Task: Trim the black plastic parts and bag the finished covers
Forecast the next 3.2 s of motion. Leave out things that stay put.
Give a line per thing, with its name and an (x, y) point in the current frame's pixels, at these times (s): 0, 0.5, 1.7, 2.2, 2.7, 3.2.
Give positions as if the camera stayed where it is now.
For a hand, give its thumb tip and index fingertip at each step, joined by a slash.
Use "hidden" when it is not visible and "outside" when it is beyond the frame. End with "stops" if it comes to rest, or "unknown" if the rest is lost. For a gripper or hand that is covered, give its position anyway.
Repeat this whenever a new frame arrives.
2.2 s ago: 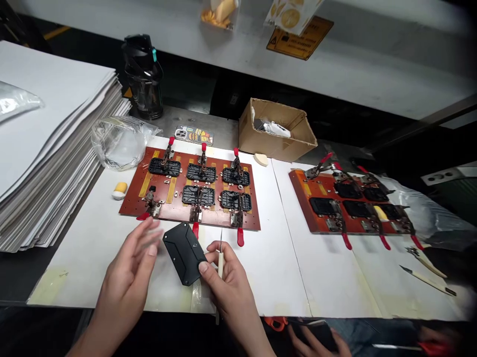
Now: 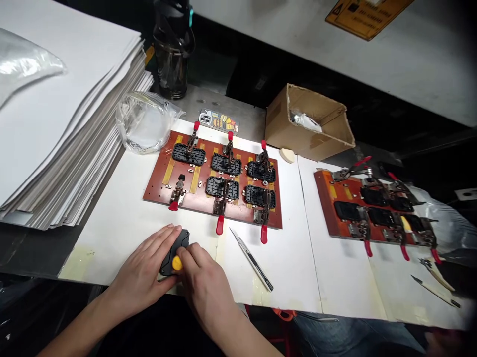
yellow and white sponge dauber: (177, 263) (193, 291) (185, 244) (189, 242) (188, 245) (183, 250)
right hand: (192, 274)/(178, 263) (193, 284)/(181, 273) (186, 252)/(177, 239) (190, 249)/(186, 239) (189, 256)/(183, 245) (188, 254)/(181, 245)

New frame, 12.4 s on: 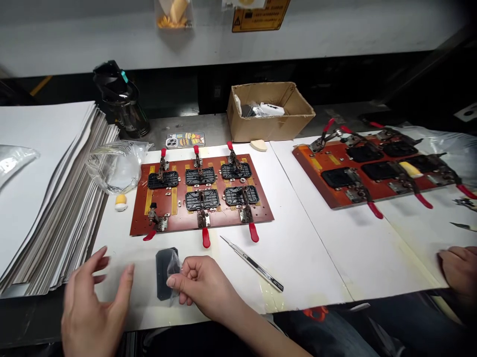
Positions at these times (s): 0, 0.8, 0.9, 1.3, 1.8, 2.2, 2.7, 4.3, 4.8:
black plastic cover: (168, 273) (168, 273) (164, 272) (176, 286) (147, 287) (147, 299) (138, 302) hidden hidden
small clear plastic bag: (170, 270) (124, 274) (122, 291) (129, 279) (131, 289) (129, 295) (137, 295) hidden hidden
left hand: (127, 269)/(103, 253) (128, 297)/(122, 312) (105, 296)/(99, 309) (133, 277)/(131, 283) (130, 292)/(131, 298) (135, 294)/(137, 300) (140, 307)/(143, 325) unknown
right hand: (165, 282)/(179, 287) (149, 278)/(153, 275) (140, 293)/(147, 272) (170, 280)/(180, 276) (150, 288)/(161, 300) (147, 293)/(152, 301) (140, 329)/(131, 277) (161, 313)/(144, 339) (167, 336)/(156, 339)

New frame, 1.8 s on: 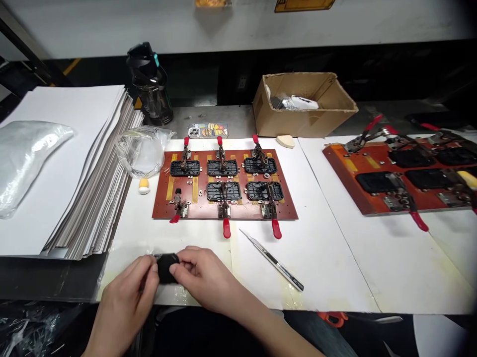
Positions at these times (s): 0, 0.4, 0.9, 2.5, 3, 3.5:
black plastic cover: (168, 268) (169, 279) (162, 280) hidden hidden hidden
small clear plastic bag: (155, 268) (155, 273) (164, 273) hidden hidden hidden
left hand: (155, 271)/(154, 276) (161, 273)/(161, 278) (168, 284)/(171, 301) unknown
right hand: (175, 269)/(185, 281) (173, 273)/(176, 281) (168, 304)/(158, 256) (182, 294)/(167, 314) (186, 315)/(176, 316) (299, 283)/(284, 285)

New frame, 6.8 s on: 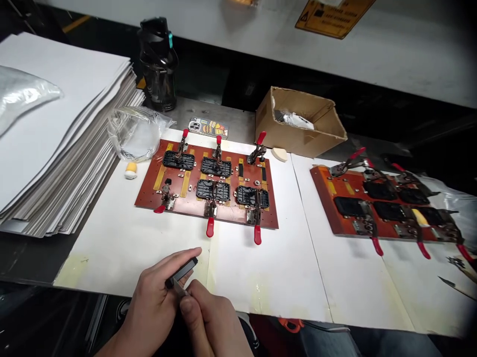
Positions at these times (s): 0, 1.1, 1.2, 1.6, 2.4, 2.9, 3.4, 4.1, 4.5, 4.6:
black plastic cover: (181, 273) (181, 265) (181, 265) (179, 266) (180, 268) (182, 265) (179, 256) (186, 265) stops
slim utility knife: (184, 296) (181, 280) (181, 280) (185, 276) (213, 255) (203, 258) (213, 268) (201, 266) (183, 277) (183, 277)
left hand: (185, 271)/(200, 251) (176, 269)/(197, 244) (176, 269)/(197, 244) (177, 267)/(198, 245) (187, 261)/(199, 245) (188, 260)/(200, 246) (188, 246)/(190, 233) (195, 264)/(211, 251) (198, 254)/(209, 245) (198, 254)/(209, 245)
right hand: (181, 295)/(182, 316) (176, 276)/(171, 293) (175, 276)/(172, 294) (180, 276)/(177, 294) (214, 257)/(217, 285) (202, 257)/(204, 282) (198, 258)/(201, 249) (204, 263)/(203, 289) (186, 276)/(186, 299) (187, 275)/(186, 298)

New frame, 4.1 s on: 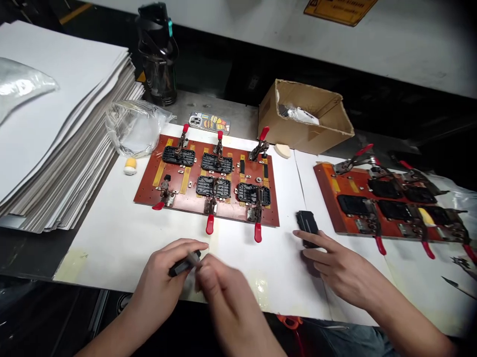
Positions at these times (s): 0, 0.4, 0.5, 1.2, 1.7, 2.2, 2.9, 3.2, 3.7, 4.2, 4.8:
black plastic cover: (184, 263) (187, 260) (187, 260) (185, 259) (188, 258) (185, 259) (185, 260) (185, 258) (179, 255) (158, 244) (158, 244)
slim utility knife: (199, 265) (181, 275) (182, 275) (186, 270) (185, 272) (187, 270) (217, 258) (223, 249) (240, 246) (237, 248) (240, 252)
yellow and white sponge dauber: (130, 166) (130, 166) (130, 166) (130, 166) (130, 166) (130, 166) (130, 166) (130, 166) (130, 166) (130, 166) (161, 271)
left hand: (193, 262)/(210, 249) (197, 251)/(208, 243) (197, 251)/(208, 243) (190, 259)/(205, 247) (194, 256)/(208, 246) (193, 255)/(206, 248) (192, 256)/(209, 245) (192, 254)/(206, 248) (165, 255)/(201, 241) (124, 209)/(130, 200) (149, 268)/(154, 254)
right hand: (203, 262)/(201, 288) (184, 274)/(183, 297) (185, 273)/(184, 296) (187, 267)/(188, 293) (185, 272)/(187, 298) (188, 268)/(188, 294) (199, 246)/(199, 246) (207, 239)/(210, 244) (230, 243)/(227, 237) (231, 250)/(232, 239) (171, 297)/(173, 276)

